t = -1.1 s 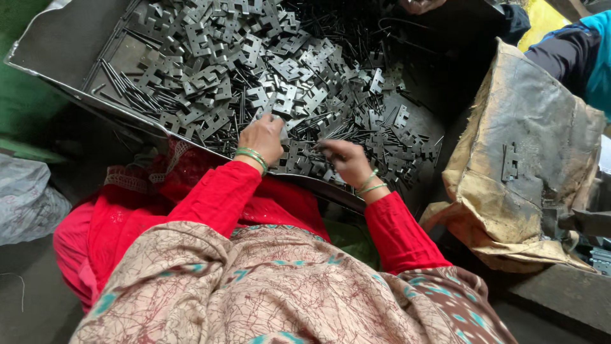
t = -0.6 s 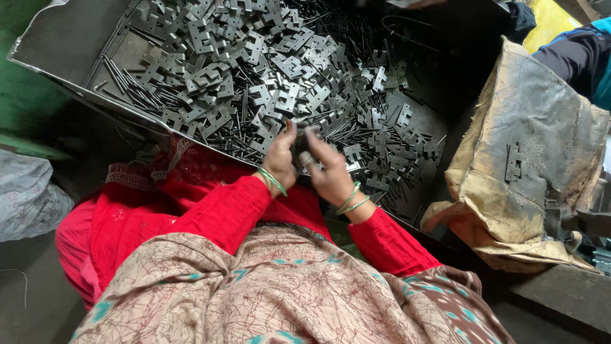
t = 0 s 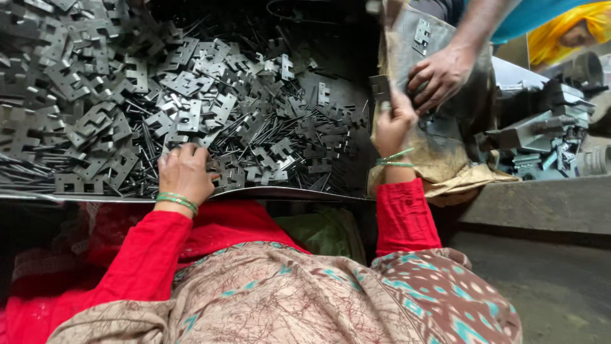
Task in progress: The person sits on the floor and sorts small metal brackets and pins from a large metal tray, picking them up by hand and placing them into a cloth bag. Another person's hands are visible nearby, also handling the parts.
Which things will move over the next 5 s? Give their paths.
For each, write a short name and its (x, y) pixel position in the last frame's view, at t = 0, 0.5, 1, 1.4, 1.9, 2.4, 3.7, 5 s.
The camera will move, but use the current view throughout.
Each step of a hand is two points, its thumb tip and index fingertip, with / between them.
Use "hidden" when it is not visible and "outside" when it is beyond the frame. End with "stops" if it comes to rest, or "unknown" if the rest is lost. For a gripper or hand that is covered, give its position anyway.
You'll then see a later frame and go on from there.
metal hinge bracket: (380, 91) (438, 84) (427, 103) (427, 103) (427, 103) (427, 103) (427, 103) hidden
metal hinge bracket: hidden hidden (283, 142) (282, 148) (285, 141) (211, 174) (450, 117) (450, 117)
notched metal hinge leaf: hidden (164, 142) (166, 139) (167, 137) (168, 135) (216, 168) hidden hidden
metal hinge bracket: hidden hidden hidden hidden hidden hidden (115, 145) (217, 149)
left hand: (214, 176)/(205, 159) (156, 133)/(160, 114) (214, 163)/(199, 151) (205, 163)/(203, 153) (178, 131)/(182, 131) (193, 140)/(234, 145) (125, 133)/(141, 117) (225, 156)/(220, 148)
right hand: (384, 102)/(391, 80) (433, 107)/(441, 80) (288, 146)/(281, 123) (283, 141)/(276, 131) (295, 145)/(287, 128) (233, 184)/(212, 164) (259, 158)/(265, 138) (252, 140)/(249, 112)

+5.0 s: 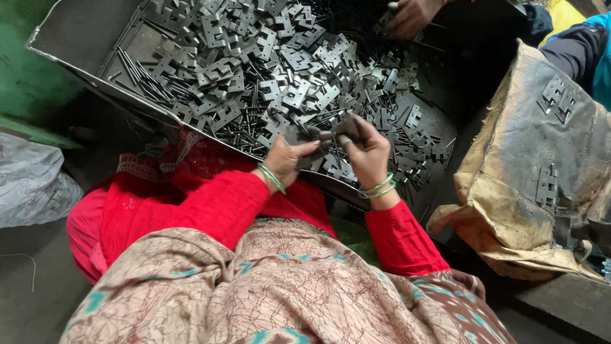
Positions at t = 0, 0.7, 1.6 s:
metal hinge bracket: (325, 134) (332, 139) (533, 173)
left hand: (313, 143)/(312, 134) (327, 138)/(334, 137) (269, 150)/(285, 134)
right hand: (342, 138)/(351, 113) (340, 154)/(343, 122) (379, 150)/(373, 130)

